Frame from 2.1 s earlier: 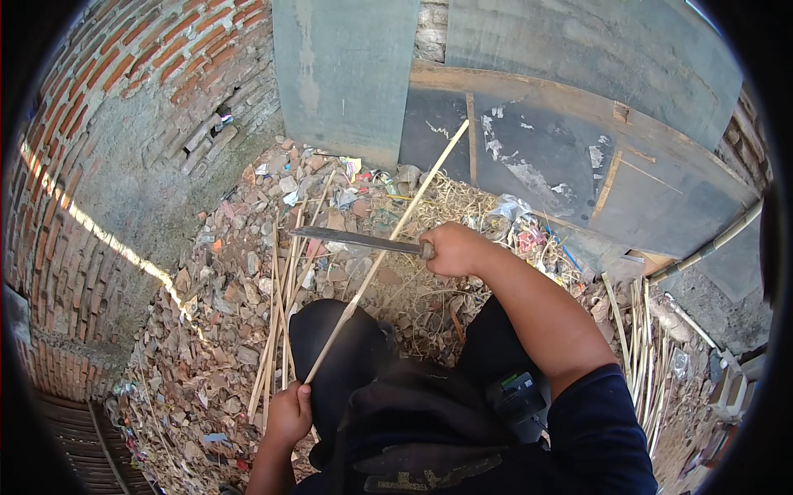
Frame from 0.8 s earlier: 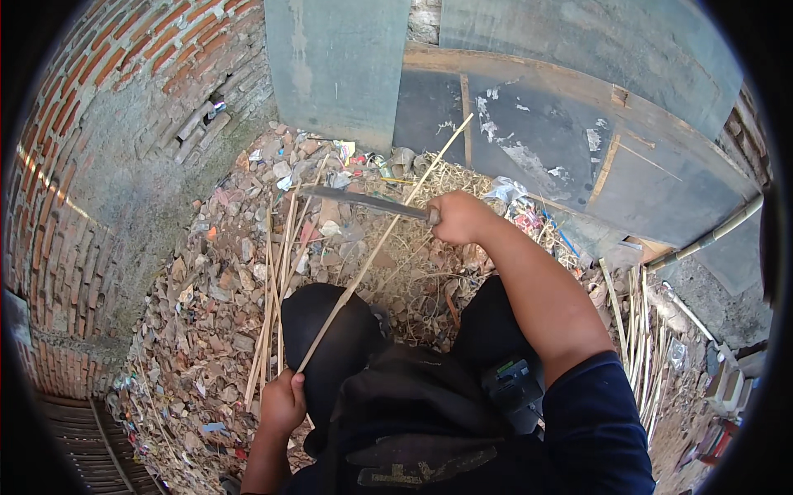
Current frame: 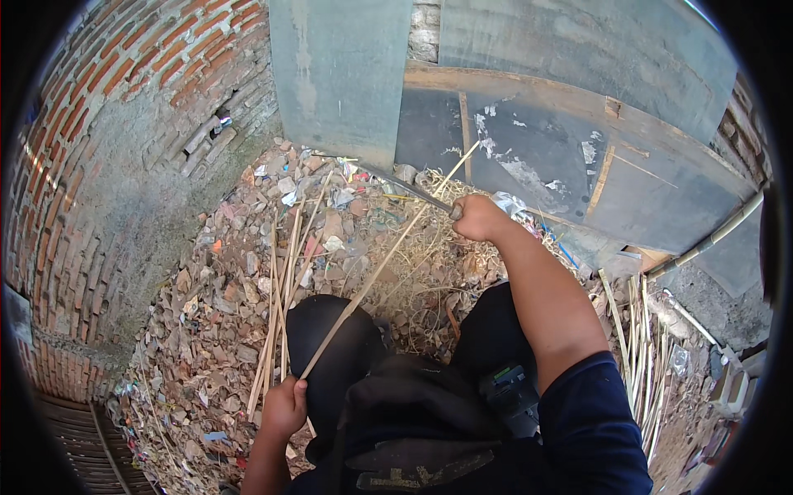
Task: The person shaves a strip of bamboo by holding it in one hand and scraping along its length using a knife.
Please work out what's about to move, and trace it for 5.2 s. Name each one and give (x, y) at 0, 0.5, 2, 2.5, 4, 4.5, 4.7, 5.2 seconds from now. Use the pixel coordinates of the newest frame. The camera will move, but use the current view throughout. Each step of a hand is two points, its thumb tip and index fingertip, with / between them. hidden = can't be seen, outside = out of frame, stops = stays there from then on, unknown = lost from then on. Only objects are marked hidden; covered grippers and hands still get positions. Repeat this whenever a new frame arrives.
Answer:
long bamboo strip: (370, 281) (367, 283) (367, 303) (341, 284) (352, 50) (384, 66) (266, 64) (317, 248)
long steel knife: (413, 189) (421, 182) (492, 157) (492, 115) (476, 97) (491, 108) (521, 113) (385, 165)
left hand: (303, 381)/(296, 394) (300, 382)/(293, 396) (278, 393)/(272, 406) (252, 375)/(242, 380) (470, 252)/(461, 223) (369, 212)/(381, 219) (294, 171)/(318, 183) (289, 346)/(288, 360)
right hand: (456, 229)/(455, 219) (463, 224)/(461, 215) (502, 209)/(506, 201) (485, 185)/(490, 183) (442, 191)/(446, 188) (467, 173)/(473, 178) (484, 168)/(488, 176) (429, 213)/(436, 202)

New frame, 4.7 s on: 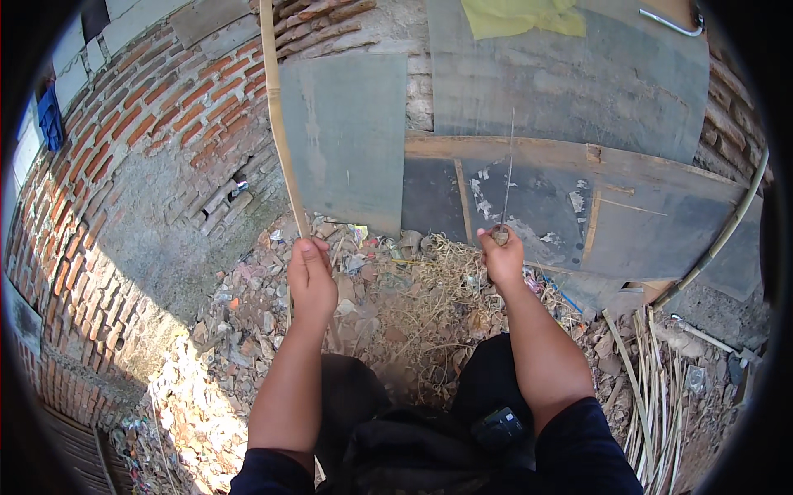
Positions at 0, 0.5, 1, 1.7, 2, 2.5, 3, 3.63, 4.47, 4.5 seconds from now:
long bamboo strip: (281, 148) (331, 310) (358, 333) (363, 332) (363, 338) (368, 339) (368, 341) (365, 338) (364, 349) (365, 345)
long steel knife: (509, 176) (389, 236) (364, 293) (364, 294) (353, 324) (367, 311) (369, 300) (371, 294) (361, 324) (370, 301)
left hand: (309, 244)/(330, 254) (304, 394)/(302, 407) (318, 421)/(313, 431) (319, 422)/(312, 428) (317, 421)/(310, 426) (321, 420)/(312, 425) (322, 421)/(312, 426) (319, 421)/(310, 426) (315, 438)/(307, 440) (315, 436)/(307, 438)
right hand: (478, 232)/(483, 239) (429, 277)/(436, 266) (413, 322)/(414, 311) (415, 320)/(418, 312) (417, 323)/(416, 315) (426, 324)/(424, 317) (426, 320)/(422, 310) (431, 306)/(431, 298) (428, 319)/(424, 310) (432, 314)/(429, 306)

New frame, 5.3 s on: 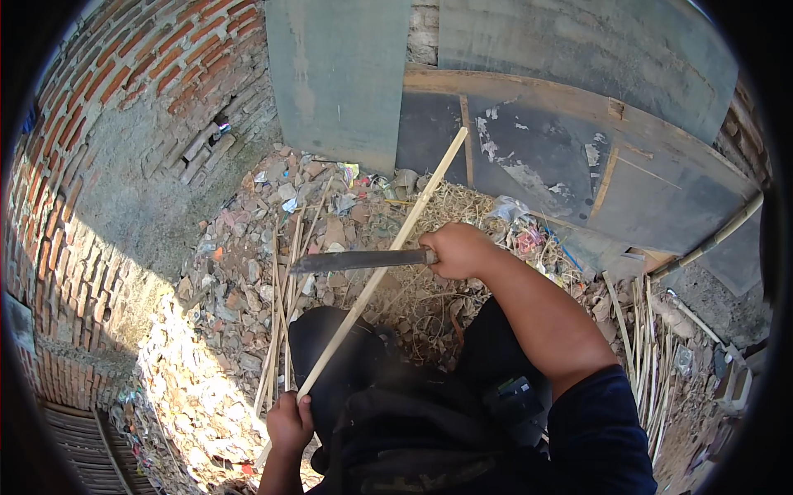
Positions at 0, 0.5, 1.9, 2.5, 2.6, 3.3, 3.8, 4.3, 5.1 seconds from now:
long bamboo strip: (363, 298) (364, 298) (370, 302) (366, 300) (364, 301) (371, 307) (370, 309) (357, 318) (360, 312)
long steel knife: (364, 259) (385, 233) (417, 205) (408, 204) (379, 244) (430, 191) (444, 185) (425, 201) (480, 160)
left hand: (308, 397)/(298, 398) (304, 395)/(297, 398) (308, 400)/(297, 399) (306, 399)/(298, 404) (305, 399)/(296, 405) (305, 394)/(294, 401) (301, 397)/(291, 406) (280, 409)/(273, 418) (279, 406)/(272, 415)
right hand: (443, 258)/(437, 249) (458, 240)/(453, 229) (461, 241)/(461, 232) (459, 243)/(456, 231) (452, 254)/(449, 241) (474, 232)/(476, 226) (482, 229)/(484, 221) (476, 237)/(477, 224) (496, 217)/(504, 207)

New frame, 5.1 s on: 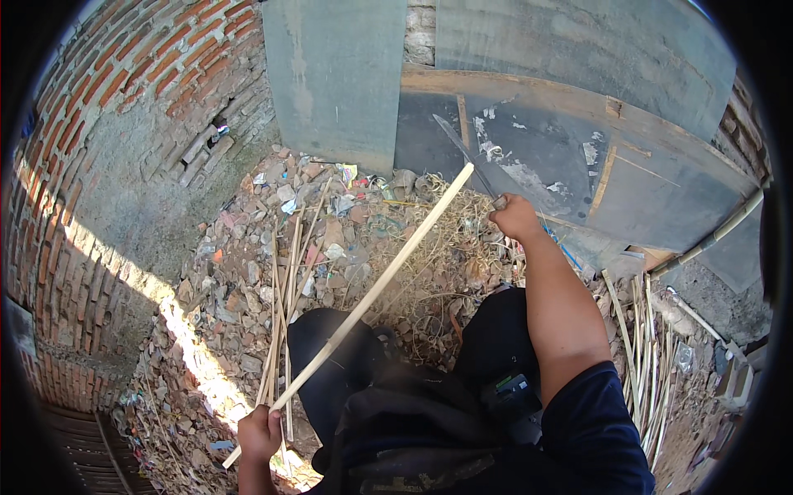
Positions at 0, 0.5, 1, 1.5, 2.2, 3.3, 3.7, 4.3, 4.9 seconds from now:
long bamboo strip: (354, 316) (351, 299) (356, 296) (355, 302) (360, 299) (359, 288) (358, 294) (357, 291) (360, 288)
long steel knife: (470, 161) (474, 145) (353, 288) (347, 293) (375, 227) (359, 247) (362, 247) (351, 270) (393, 201)
left hand: (277, 411)/(270, 421) (294, 409)/(292, 408) (305, 399)/(303, 405) (308, 399)/(302, 409) (309, 393)/(303, 405) (311, 391)/(303, 398) stops
right hand: (488, 217)/(495, 208) (485, 204)/(495, 196) (423, 278)/(421, 265) (423, 283)/(415, 275) (432, 259)/(426, 250) (427, 265)/(421, 256) (431, 267)/(424, 258) (429, 267)/(421, 258) (447, 254)/(439, 245)

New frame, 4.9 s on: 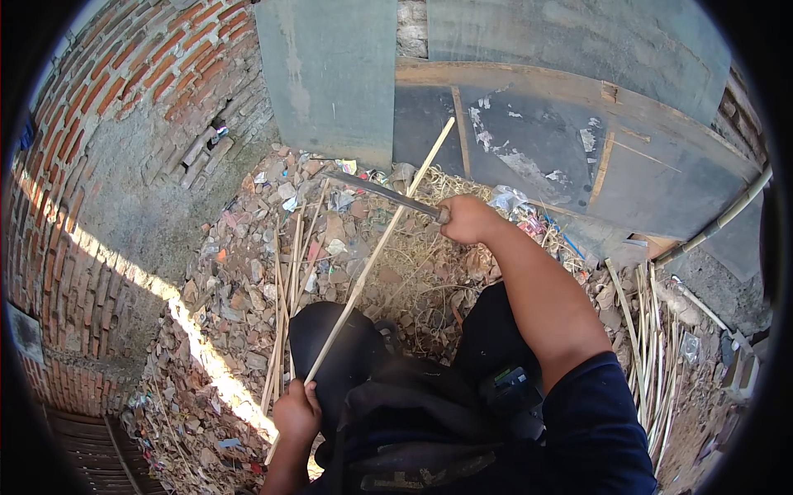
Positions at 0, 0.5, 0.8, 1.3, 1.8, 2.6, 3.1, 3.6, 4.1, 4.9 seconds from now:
long bamboo strip: (361, 282) (359, 295) (357, 296) (343, 296) (333, 311) (340, 308) (343, 305) (340, 305) (353, 300) (349, 293)
long steel knife: (390, 194) (396, 209) (365, 253) (396, 202) (417, 189) (390, 220) (388, 228) (414, 194) (386, 234) (362, 252)
left hand: (311, 384)/(302, 393) (303, 391)/(296, 399) (299, 397)/(293, 404) (275, 402)/(272, 406) (262, 404)/(261, 411) (262, 403)/(258, 415) (269, 401)/(267, 410) (267, 399)/(265, 411) (282, 394)/(277, 405) (288, 396)/(284, 405)
right hand: (445, 246)/(437, 237) (454, 233)/(448, 224) (442, 249)/(434, 237) (453, 235)/(448, 225) (465, 224)/(460, 212) (451, 242)/(454, 228) (451, 243)/(453, 228) (463, 235)/(461, 223) (449, 254)/(446, 241) (428, 260)/(430, 246)

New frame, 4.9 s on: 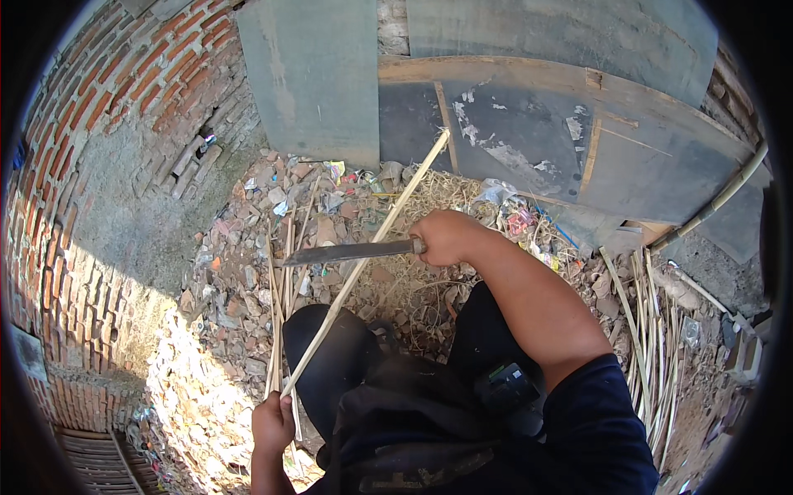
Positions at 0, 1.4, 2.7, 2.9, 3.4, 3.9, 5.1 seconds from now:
long bamboo strip: (346, 292) (305, 280) (357, 285) (359, 291) (359, 290) (361, 292) (364, 294)
long steel knife: (356, 251) (417, 151) (349, 265) (382, 205) (371, 215) (380, 213) (392, 205)
left hand: (288, 398)/(285, 407) (256, 409)/(259, 423) (314, 381)/(307, 395) stops
right hand: (423, 256)/(425, 242) (450, 200)/(461, 187) (420, 265)/(416, 253) (434, 240)/(431, 229) (424, 249)/(421, 235) (433, 249)/(434, 239) (443, 242)/(438, 236)

